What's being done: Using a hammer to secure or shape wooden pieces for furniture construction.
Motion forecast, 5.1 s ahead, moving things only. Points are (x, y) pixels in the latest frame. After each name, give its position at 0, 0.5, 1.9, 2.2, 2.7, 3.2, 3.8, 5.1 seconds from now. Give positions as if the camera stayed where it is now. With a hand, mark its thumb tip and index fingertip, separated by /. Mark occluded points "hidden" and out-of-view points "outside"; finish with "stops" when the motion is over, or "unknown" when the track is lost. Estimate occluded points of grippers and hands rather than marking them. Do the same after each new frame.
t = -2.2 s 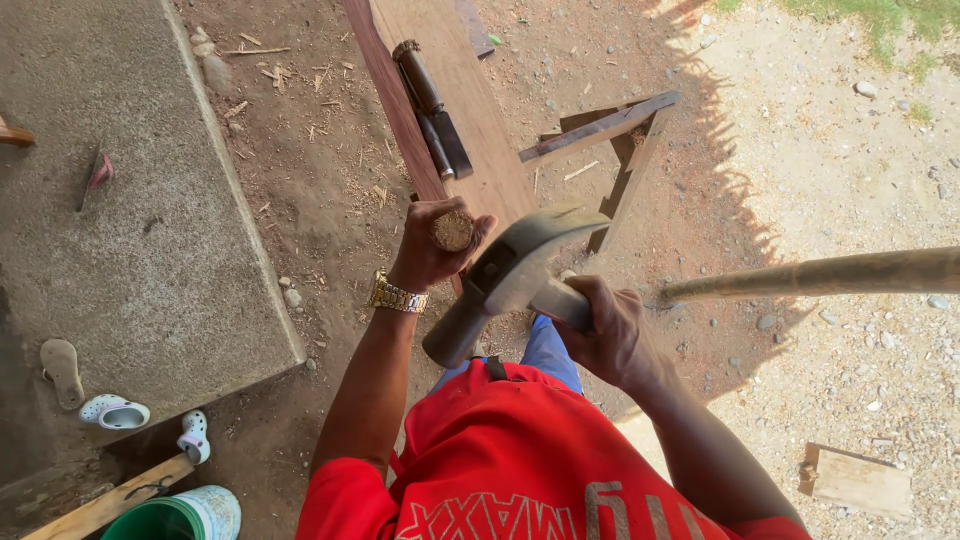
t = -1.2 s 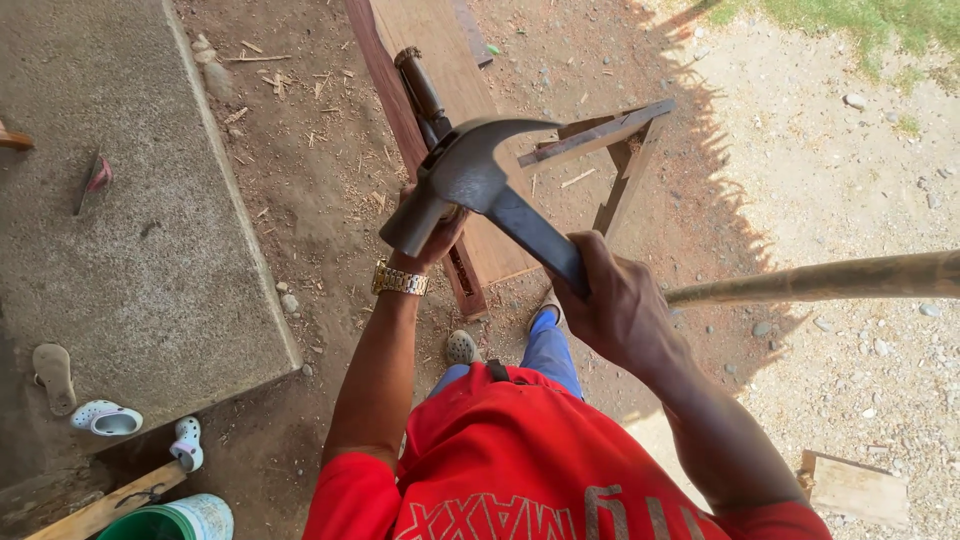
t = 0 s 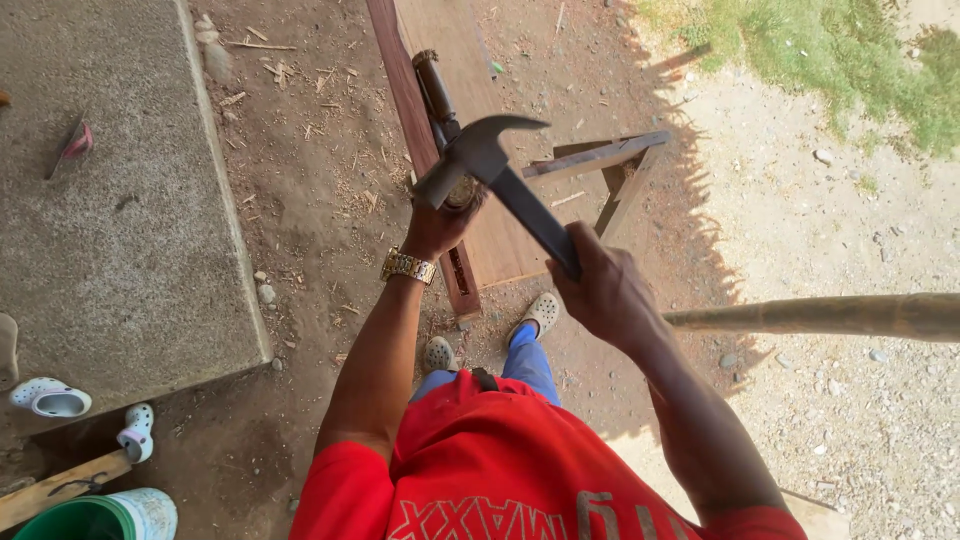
claw hammer with dark handle: (519, 199) (511, 219) (516, 231) (560, 239) (616, 256) (627, 256) (623, 228) (555, 102)
narrow chisel with dark wooden handle: (458, 199) hidden hidden (498, 256) (476, 145) (444, 119) (428, 168) (436, 176)
left hand: (491, 188)/(480, 179) (497, 196)/(483, 198) (504, 213)/(497, 208) (532, 253)/(513, 248) (512, 133)/(494, 163) (477, 94)/(463, 125) (413, 131)/(438, 161) (462, 149)/(460, 156)
right hand: (553, 263)/(571, 253) (559, 264)/(565, 257) (551, 275)/(557, 271) (562, 295)/(580, 289) (589, 297)/(606, 290) (597, 297)/(612, 289) (604, 265)/(619, 252) (572, 149)/(583, 115)

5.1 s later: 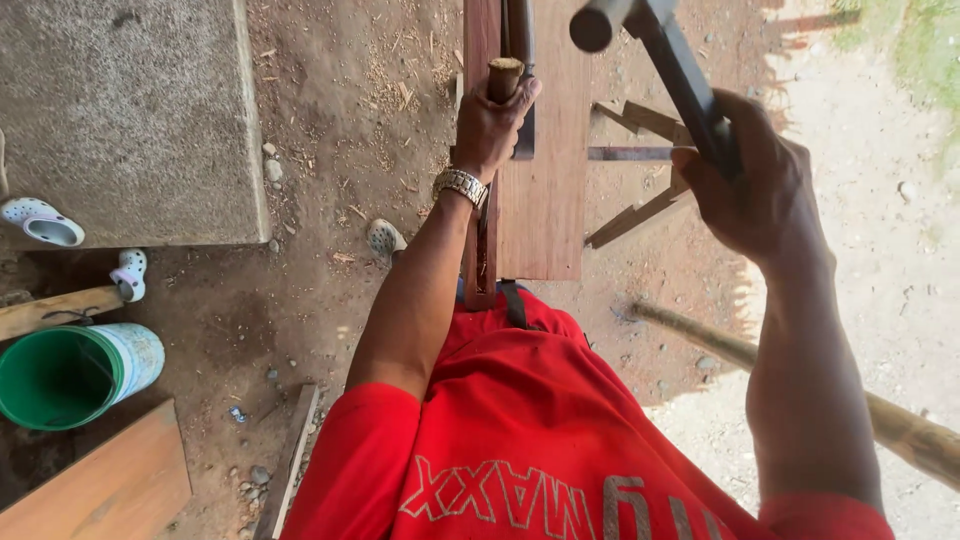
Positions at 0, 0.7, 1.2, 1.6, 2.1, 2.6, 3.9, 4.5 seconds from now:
claw hammer with dark handle: (686, 83) (655, 12) (671, 8) (608, 69) (637, 22) (583, 84) (608, 14) (553, 83)
narrow chisel with dark wooden handle: (498, 108) (497, 123) (489, 126) (488, 281) (477, 116) (486, 118) (474, 120) (473, 122)
left hand: (539, 85)/(533, 90) (533, 106)/(522, 115) (523, 106)/(505, 128) (534, 259)/(501, 262) (515, 98)/(500, 117) (514, 104)/(506, 117) (505, 108)/(495, 123) (502, 115)/(493, 132)
right hand: (682, 149)/(713, 111) (630, 53)/outside (628, 36)/outside (624, 110)/(616, 47) (629, 70)/outside (590, 108)/(562, 74) (590, 64)/outside (571, 95)/(556, 59)

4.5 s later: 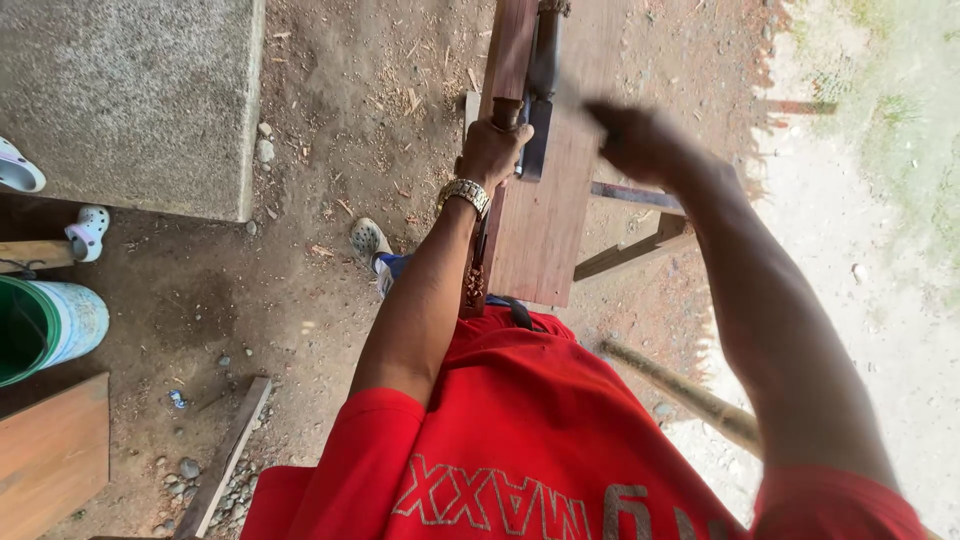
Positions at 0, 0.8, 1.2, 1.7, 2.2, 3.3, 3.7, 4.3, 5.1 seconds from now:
claw hammer with dark handle: (588, 105) (571, 138) (743, 12) (623, 121) (595, 169) (675, 259) (674, 303) (623, 300) (597, 270)
narrow chisel with dark wooden handle: (501, 132) (496, 142) (493, 222) (509, 147) (501, 226) (518, 253) (603, 181) (584, 190) (584, 190)
wide chisel with mushroomed wooden handle: (540, 94) (540, 94) (540, 94) (540, 94) (540, 94) (540, 94) (540, 94) (570, 44) outside
left hand: (531, 129)/(520, 144) (529, 125)/(514, 131) (539, 200)/(521, 193) (538, 140)/(526, 143) (527, 219)/(509, 220) (489, 247)/(475, 212) (559, 128)/(543, 65) (568, 83)/(556, 38) outside
right hand: (603, 119)/(596, 83) (611, 108)/(603, 62) (697, 47)/outside (632, 143)/(613, 91) (610, 201)/(597, 150) (649, 279)/(680, 243) (648, 308)/(681, 286) (603, 304)/(612, 301) (583, 281)/(593, 286)

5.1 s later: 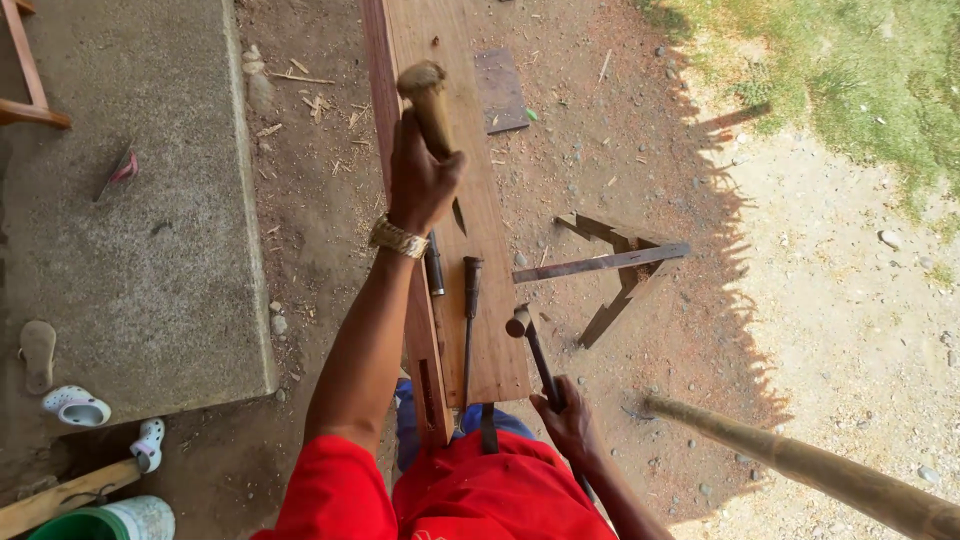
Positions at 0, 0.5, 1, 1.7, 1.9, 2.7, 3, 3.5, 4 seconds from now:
claw hammer with dark handle: (547, 382) (460, 334) (556, 405) (611, 502) (597, 485) (593, 515) stops
wide chisel with mushroomed wooden handle: (437, 138) (217, 440) (332, 443) (425, 447) (426, 443) (431, 426) stops
left hand: (449, 162)/(419, 113) (249, 419)/(227, 403) (375, 446)/(367, 411) (467, 458)/(463, 412) (467, 454)/(464, 406) (479, 438)/(471, 391) stops
right hand: (534, 399)/(549, 400) (453, 352)/(470, 346) (528, 422)/(546, 408) (576, 517)/(602, 489) (570, 507)/(594, 483) (562, 539)/(586, 504) stops

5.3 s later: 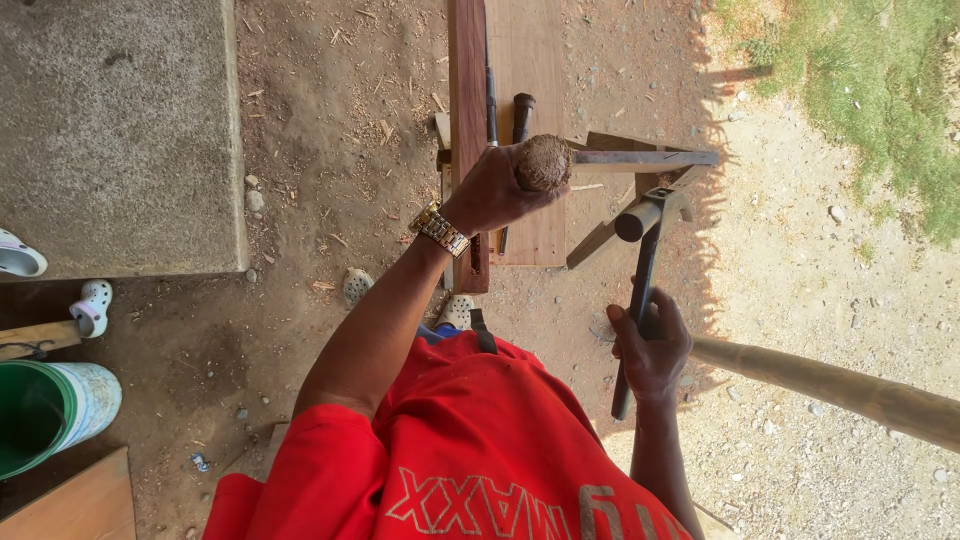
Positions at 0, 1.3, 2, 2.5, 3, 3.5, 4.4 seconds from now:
claw hammer with dark handle: (642, 285) (635, 274) (587, 242) (588, 238) (628, 235) (653, 234) (574, 219)
wide chisel with mushroomed wooden handle: (534, 171) (527, 188) (512, 181) (509, 181) (511, 185) (503, 185) (490, 198)
left hand: (568, 193)/(560, 162) (553, 211)/(548, 178) (544, 213)/(546, 179) (540, 214)/(537, 184) (536, 210)/(532, 184) (531, 208)/(527, 182) (509, 216)/(497, 180)
right hand: (612, 308)/(632, 283) (606, 302)/(626, 281) (579, 292)/(610, 237) (583, 286)/(624, 227) (599, 283)/(650, 231) (613, 278)/(681, 228) (588, 285)/(599, 222)

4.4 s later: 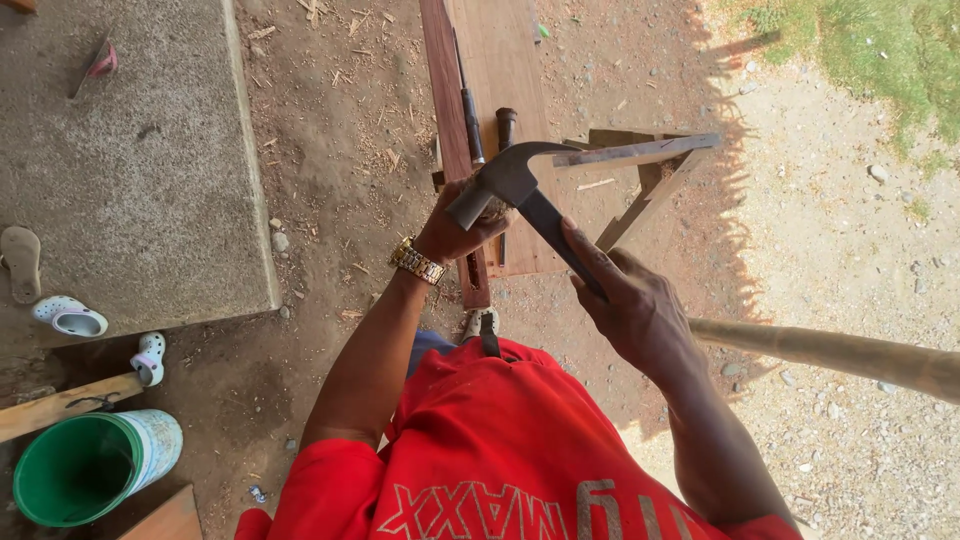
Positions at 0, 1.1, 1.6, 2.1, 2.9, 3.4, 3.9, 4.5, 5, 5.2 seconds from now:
claw hammer with dark handle: (547, 222) (537, 227) (538, 219) (626, 224) (550, 226) (585, 237) (603, 237) (604, 236) (600, 233) (597, 230)
wide chisel with mushroomed wooden handle: (486, 208) (481, 215) (484, 212) (475, 198) (502, 250) (494, 176) (493, 178) (491, 179) (491, 192) (490, 201)
left hand: (507, 224)/(491, 191) (503, 228)/(494, 201) (506, 224)/(498, 200) (507, 216)/(500, 198) (520, 256)/(519, 231) (522, 193)/(520, 177) (515, 190)/(514, 178) (519, 192)/(514, 180) (521, 207)/(511, 189) (522, 218)/(510, 193)
right hand: (573, 285)/(570, 222) (569, 280)/(552, 220) (578, 270)/(581, 219) (603, 260)/(634, 219) (562, 284)/(569, 222) (583, 291)/(606, 233) (598, 287)/(625, 231) stops

